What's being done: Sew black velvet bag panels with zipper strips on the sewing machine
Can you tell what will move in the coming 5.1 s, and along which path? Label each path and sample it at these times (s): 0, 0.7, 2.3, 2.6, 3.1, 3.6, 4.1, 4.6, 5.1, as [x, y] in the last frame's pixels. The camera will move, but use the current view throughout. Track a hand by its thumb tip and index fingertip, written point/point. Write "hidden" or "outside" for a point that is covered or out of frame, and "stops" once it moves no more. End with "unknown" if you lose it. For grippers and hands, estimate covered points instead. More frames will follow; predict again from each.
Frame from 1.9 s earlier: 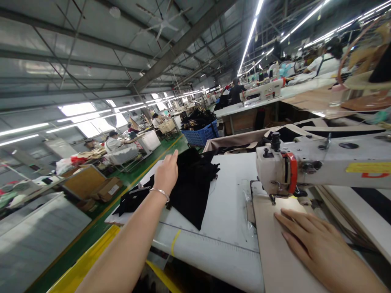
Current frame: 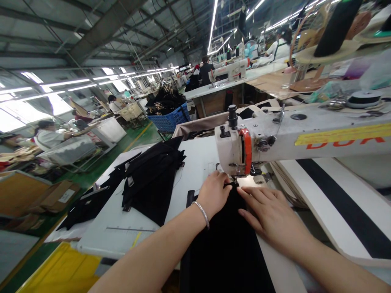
black velvet panel with zipper: [225, 244] [226, 247] [215, 209] [215, 206] [215, 193] [213, 182] [212, 178] [209, 167] [207, 160]
beige bag panel: [272, 256] [272, 260] [258, 215] [257, 212] [254, 200] [252, 194] [251, 191] [248, 183] [246, 181]
left hand: [231, 189]/[231, 186] [235, 205]/[240, 195] [245, 239]/[250, 224] [247, 276]/[254, 267] [242, 241]/[249, 235] [238, 222]/[245, 218] [236, 218]/[245, 212] [233, 199]/[239, 196] [230, 188]/[236, 186]
right hand: [243, 212]/[238, 192] [246, 212]/[240, 195] [267, 273]/[253, 249] [271, 277]/[257, 259] [269, 251]/[252, 231] [263, 239]/[250, 220] [257, 232]/[247, 212] [249, 213]/[241, 197] [245, 202]/[240, 186]

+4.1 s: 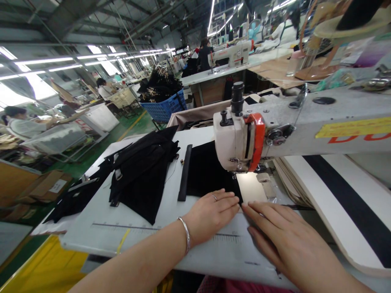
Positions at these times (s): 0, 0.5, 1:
black velvet panel with zipper: [208, 173] [205, 160] [204, 153]
beige bag panel: [250, 187] [247, 179] [245, 176]
left hand: [232, 216]/[242, 209] [229, 195]/[237, 192] [227, 183]/[234, 181]
right hand: [255, 231]/[245, 209] [247, 210]/[239, 193] [243, 198]/[238, 181]

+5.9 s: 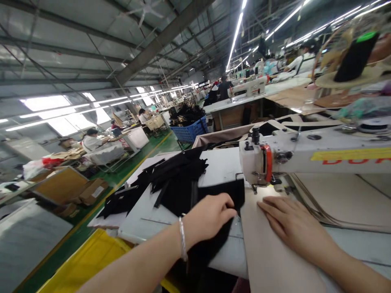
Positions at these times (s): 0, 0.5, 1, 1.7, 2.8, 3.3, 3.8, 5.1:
black velvet panel with zipper: [213, 220] [228, 246] [247, 248] [248, 248] [241, 242] [243, 240] [237, 222] [236, 216]
beige bag panel with black stripe: [275, 248] [286, 263] [297, 266] [297, 266] [286, 244] [289, 243] [281, 227] [281, 225]
left hand: [231, 205]/[232, 206] [245, 206]/[238, 199] [253, 197]/[252, 197] [253, 198]/[254, 198] outside [272, 253]/[276, 225] [272, 272]/[276, 258] [265, 268]/[278, 257]

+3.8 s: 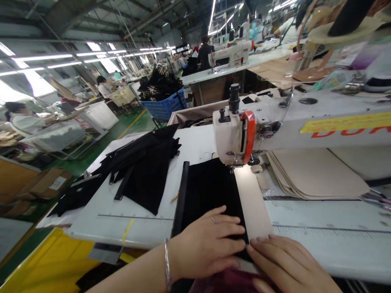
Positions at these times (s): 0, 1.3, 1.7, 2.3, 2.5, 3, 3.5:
black velvet panel with zipper: [210, 208] [209, 202] [210, 193] [207, 173] [207, 167] [204, 154] [202, 150]
beige bag panel with black stripe: [254, 208] [254, 206] [252, 197] [248, 185] [247, 181] [244, 173] [244, 172]
left hand: [241, 257]/[246, 240] [235, 252]/[248, 239] [235, 233]/[245, 225] [231, 214]/[239, 209] [231, 204]/[239, 200] [230, 185]/[234, 183] [226, 177]/[231, 176]

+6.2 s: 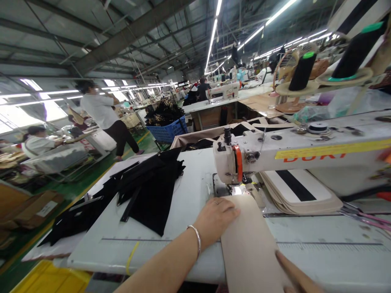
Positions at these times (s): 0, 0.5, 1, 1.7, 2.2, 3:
black velvet panel with zipper: [152, 197] [152, 197] [155, 200] [196, 249] [181, 257] [219, 250]
beige bag panel: [249, 244] [246, 234] [235, 226] [246, 249] [251, 249] [264, 252]
left hand: [236, 219]/[241, 213] [237, 217]/[237, 202] [175, 178]/[174, 172] [207, 207]/[209, 196] [183, 193]/[184, 202] [228, 195]/[227, 197]

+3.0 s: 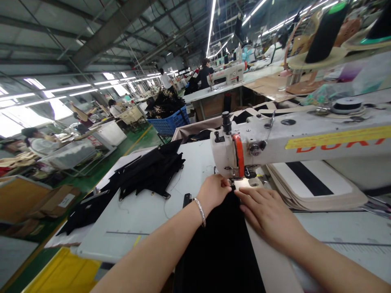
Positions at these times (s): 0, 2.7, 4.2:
black velvet panel with zipper: [220, 244] [212, 211] [206, 170]
beige bag panel: [269, 256] [254, 218] [244, 186]
left hand: [229, 188]/[229, 190] [240, 241]/[247, 229] [227, 198]/[236, 198]
right hand: [244, 208]/[236, 193] [263, 271]/[251, 249] [247, 209]/[239, 200]

